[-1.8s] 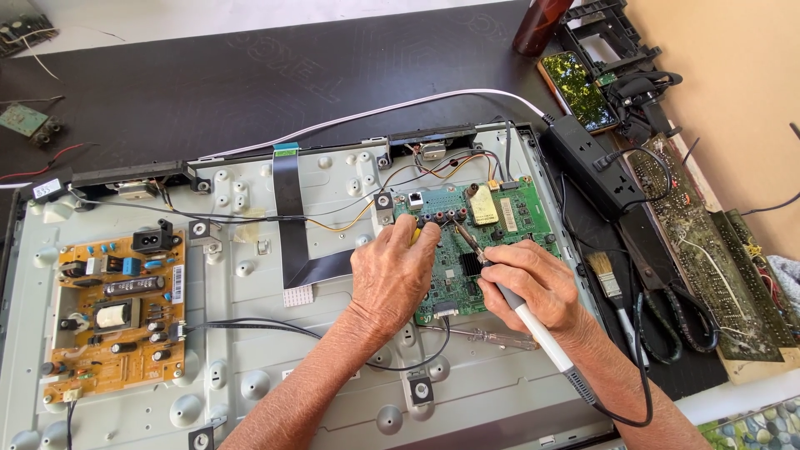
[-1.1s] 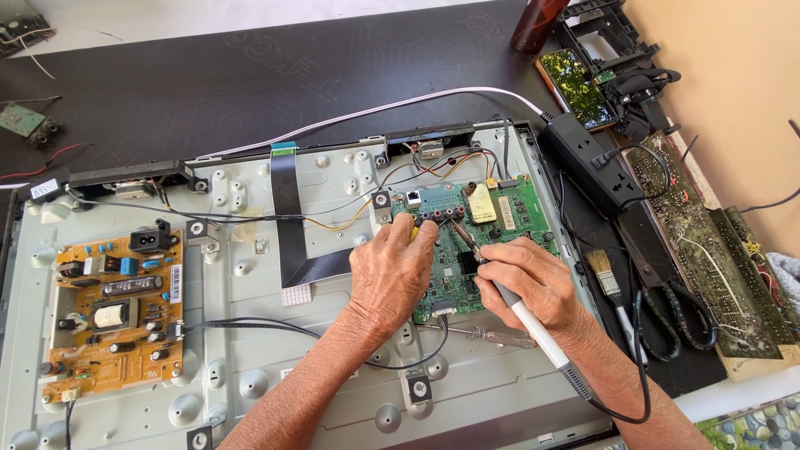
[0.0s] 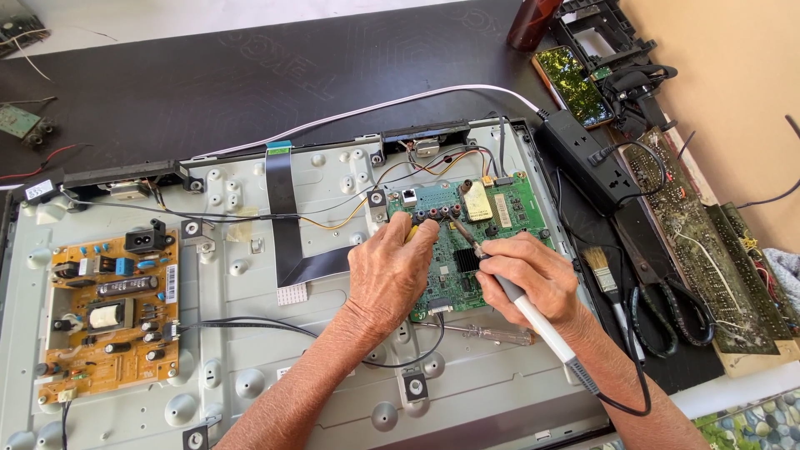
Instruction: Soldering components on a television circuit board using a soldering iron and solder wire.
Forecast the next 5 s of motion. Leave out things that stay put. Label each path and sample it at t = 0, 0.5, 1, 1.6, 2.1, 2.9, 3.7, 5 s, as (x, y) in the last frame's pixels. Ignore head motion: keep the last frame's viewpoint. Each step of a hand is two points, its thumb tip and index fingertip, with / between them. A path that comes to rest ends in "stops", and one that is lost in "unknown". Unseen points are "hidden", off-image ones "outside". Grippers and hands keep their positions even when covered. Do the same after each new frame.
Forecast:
left hand: (427, 236)/(429, 238) (429, 234)/(440, 242) (430, 235)/(439, 233) (428, 236)/(436, 235) (428, 235)/(435, 236) (431, 235)/(433, 236) (426, 234)/(434, 224) (412, 222)/(409, 225)

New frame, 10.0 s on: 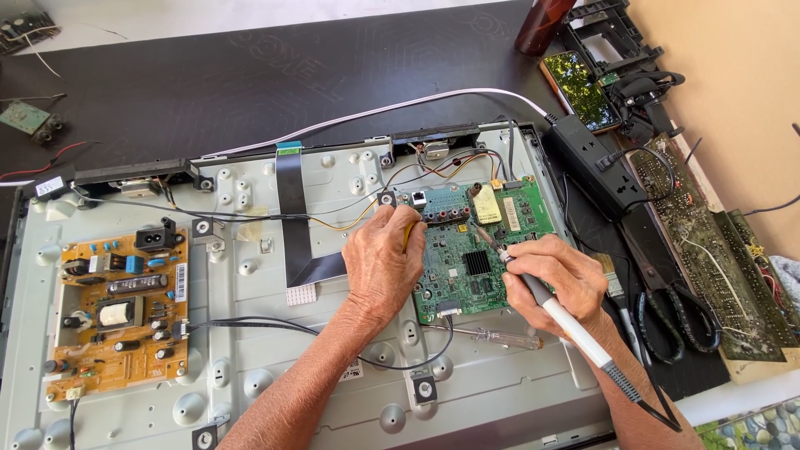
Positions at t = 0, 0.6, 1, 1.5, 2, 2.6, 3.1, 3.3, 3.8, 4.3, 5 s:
white and grey soldering iron: (551, 305) (544, 301) (540, 302) (540, 303) (531, 305) (531, 305) (532, 305) (532, 305) (530, 309) (524, 311) (522, 310)
right hand: (508, 268)/(508, 271) (500, 266)/(500, 266) (498, 267)/(499, 270) (495, 264)/(495, 270) (487, 269)/(487, 272) (487, 268)/(488, 272) (490, 268)/(489, 271) (490, 267)/(491, 271) (488, 269)/(487, 275) (480, 275)/(479, 278) (479, 271)/(478, 277)

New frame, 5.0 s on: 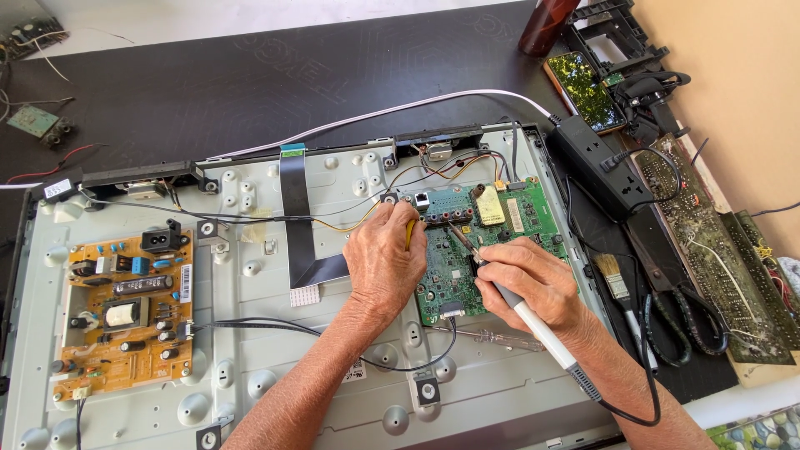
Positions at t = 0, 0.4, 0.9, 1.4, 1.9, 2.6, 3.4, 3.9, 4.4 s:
white and grey soldering iron: (522, 310) (530, 309) (525, 310) (519, 309) (514, 306) (515, 306) (510, 305) (503, 305) (503, 306)
left hand: (419, 224)/(414, 224) (419, 223)/(414, 224) (416, 225)/(413, 224) (406, 228)/(403, 226) (403, 228)/(399, 229) (402, 229)/(400, 227) (398, 228)/(395, 226) stops
right hand: (479, 271)/(479, 276) (489, 271)/(488, 274) (481, 277)/(481, 277) (476, 276)/(472, 276) (471, 276)/(469, 276) (470, 275)/(467, 275) (464, 272)/(461, 271) stops

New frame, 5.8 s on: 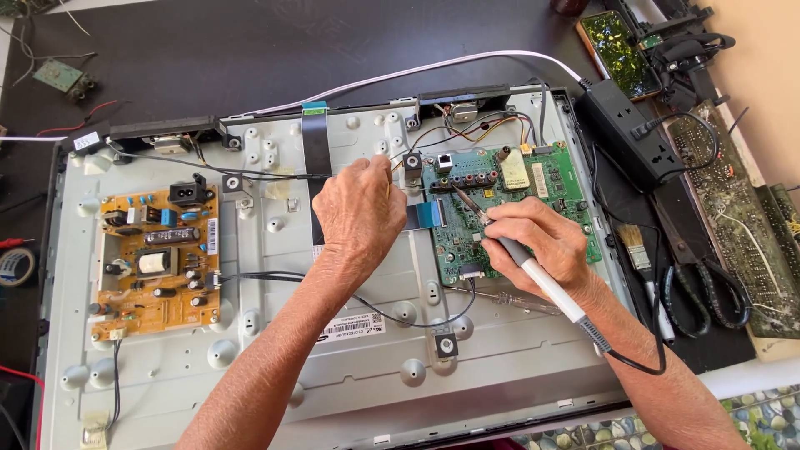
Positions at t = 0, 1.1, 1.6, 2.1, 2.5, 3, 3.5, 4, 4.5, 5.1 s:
white and grey soldering iron: (531, 267) (592, 267) (595, 255) (566, 257) (555, 245) (562, 255) (573, 259) (565, 265) (559, 263) (549, 267)
left hand: (385, 194)/(383, 188) (403, 251)/(400, 261) (395, 251)/(396, 251) (392, 246)/(393, 244) (383, 245)/(385, 245) (373, 245)/(385, 269) (390, 246)/(401, 266) (374, 249)/(393, 265) (377, 246)/(389, 268) (382, 250)/(393, 270)
right hand: (488, 233)/(486, 232) (528, 254)/(534, 240) (533, 253)/(531, 233) (509, 251)/(511, 237) (501, 239)/(503, 230) (508, 247)/(510, 235) (522, 247)/(521, 243) (511, 253)/(514, 241) (506, 252)/(509, 242) (499, 256)/(500, 245)

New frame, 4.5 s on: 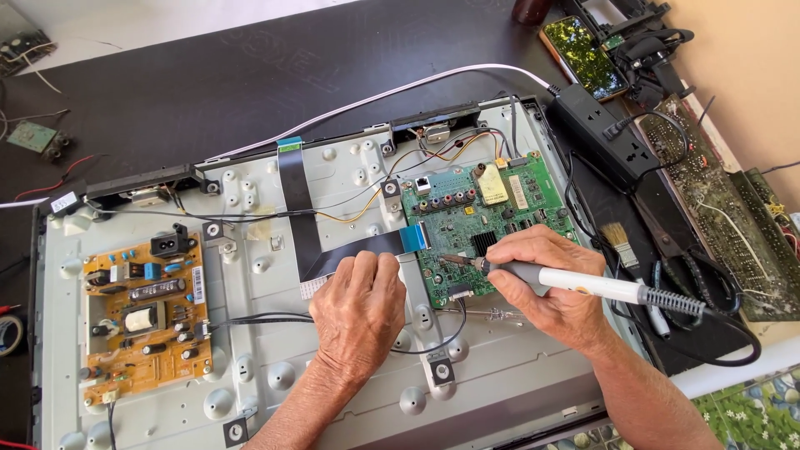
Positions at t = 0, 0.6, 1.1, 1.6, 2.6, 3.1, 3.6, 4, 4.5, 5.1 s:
white and grey soldering iron: (544, 276) (535, 281) (529, 283) (522, 290) (531, 290) stops
left hand: (365, 274)/(379, 296) (371, 278)/(383, 297) (371, 279)/(384, 295) (390, 276)/(393, 284) (370, 281)/(384, 294) stops
right hand: (492, 269)/(494, 259) (485, 274)/(485, 263) (478, 279)/(479, 262) (474, 278)/(474, 273) (482, 283)/(483, 269) stops

